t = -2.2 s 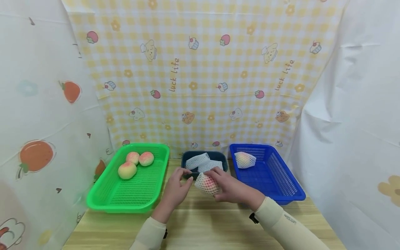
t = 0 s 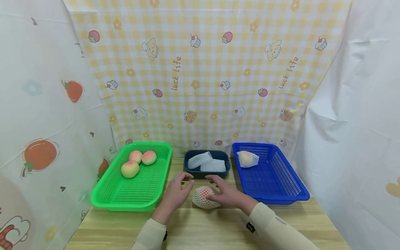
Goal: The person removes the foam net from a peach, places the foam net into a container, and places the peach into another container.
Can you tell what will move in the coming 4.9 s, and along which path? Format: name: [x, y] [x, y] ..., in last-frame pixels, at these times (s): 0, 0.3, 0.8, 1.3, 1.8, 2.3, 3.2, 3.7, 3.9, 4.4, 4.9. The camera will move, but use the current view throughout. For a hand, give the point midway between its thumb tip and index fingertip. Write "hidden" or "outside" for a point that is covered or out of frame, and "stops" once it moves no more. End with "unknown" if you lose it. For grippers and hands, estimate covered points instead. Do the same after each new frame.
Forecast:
pink-yellow peach: [204, 197] [204, 197] [204, 197] [206, 197] [205, 196] [207, 192] [212, 182] [210, 185] [210, 186] [208, 187] [206, 186]
white foam net: [204, 197] [204, 197] [204, 197] [206, 197] [204, 196] [205, 192] [211, 182] [211, 185] stops
left hand: [191, 181] [191, 181] [191, 182] [191, 182] [190, 183] [189, 183] [195, 184] [198, 188] stops
right hand: [204, 188] [207, 183] [209, 188] [208, 193] [204, 197] [204, 193] [209, 183] [207, 186] [206, 187] [203, 189] [203, 188]

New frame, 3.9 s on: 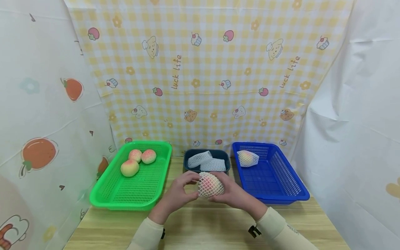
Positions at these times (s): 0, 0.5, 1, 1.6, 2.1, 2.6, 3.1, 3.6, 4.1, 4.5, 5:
pink-yellow peach: [210, 185] [208, 186] [206, 186] [205, 186] [204, 186] [202, 184] [198, 183] [194, 183] [193, 182] [190, 182] [188, 181]
white foam net: [211, 185] [209, 186] [209, 186] [209, 186] [209, 186] [209, 184] [207, 183] [211, 183] [209, 170] [202, 154] [199, 142]
left hand: [199, 188] [200, 189] [201, 187] [201, 187] [201, 187] [198, 186] [195, 185] [195, 184] [192, 182] [190, 182] [187, 181]
right hand: [206, 187] [203, 188] [203, 188] [201, 188] [201, 188] [204, 188] [208, 189] [214, 188] [216, 171] [209, 154] [205, 143]

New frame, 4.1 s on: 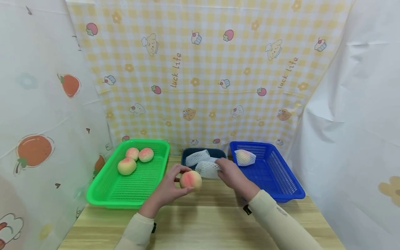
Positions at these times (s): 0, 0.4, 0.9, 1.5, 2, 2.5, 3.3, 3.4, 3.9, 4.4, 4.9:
pink-yellow peach: [191, 181] [189, 181] [187, 180] [187, 180] [186, 181] [186, 181] [185, 180] [185, 180] [185, 181] [185, 182] [177, 180]
white foam net: [208, 169] [201, 153] [198, 141] [194, 160] [194, 161] [194, 161] [200, 160] stops
left hand: [190, 181] [188, 181] [186, 180] [187, 181] [186, 181] [185, 181] [185, 181] [184, 181] [184, 181] [185, 182] [176, 179]
right hand: [214, 170] [208, 153] [204, 142] [197, 162] [198, 164] [198, 165] [199, 160] [200, 162] [206, 179] [211, 189] [211, 193]

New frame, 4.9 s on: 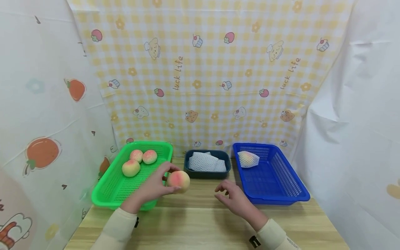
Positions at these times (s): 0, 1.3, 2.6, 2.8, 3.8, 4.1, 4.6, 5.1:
pink-yellow peach: [179, 181] [146, 151] [148, 159] [148, 161] [149, 167] stops
left hand: [178, 181] [146, 147] [147, 155] [147, 158] [147, 164] [147, 164] [149, 158] [163, 158]
right hand: [213, 194] [217, 198] [218, 201] [218, 202] [217, 206] stops

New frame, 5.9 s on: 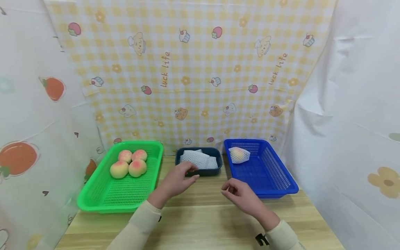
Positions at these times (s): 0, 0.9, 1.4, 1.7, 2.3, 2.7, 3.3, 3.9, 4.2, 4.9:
left hand: [196, 175] [227, 178] [236, 179] [238, 180] stops
right hand: [220, 193] [247, 179] [248, 177] [248, 175] [242, 168] [238, 158] [236, 150] [234, 150] [234, 152] [233, 155]

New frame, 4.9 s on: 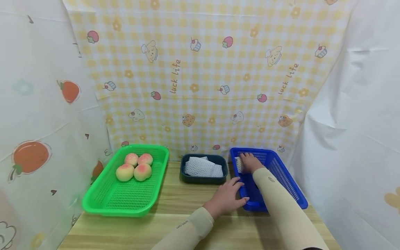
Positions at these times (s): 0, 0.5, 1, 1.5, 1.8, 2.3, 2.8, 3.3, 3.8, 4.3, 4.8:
peach in white foam net: [242, 165] [242, 164] [242, 162] [243, 158] [243, 162] [244, 170] [244, 174] [233, 180] [213, 184] [205, 182] [200, 202]
left hand: [245, 192] [245, 192] [245, 192] [245, 192] [245, 192] [246, 190] [240, 187] [207, 187] [187, 181] [182, 178] [183, 181]
right hand: [239, 164] [240, 165] [243, 162] [244, 158] [243, 163] [244, 171] [244, 175] [232, 180] [212, 184] [204, 184] [198, 201]

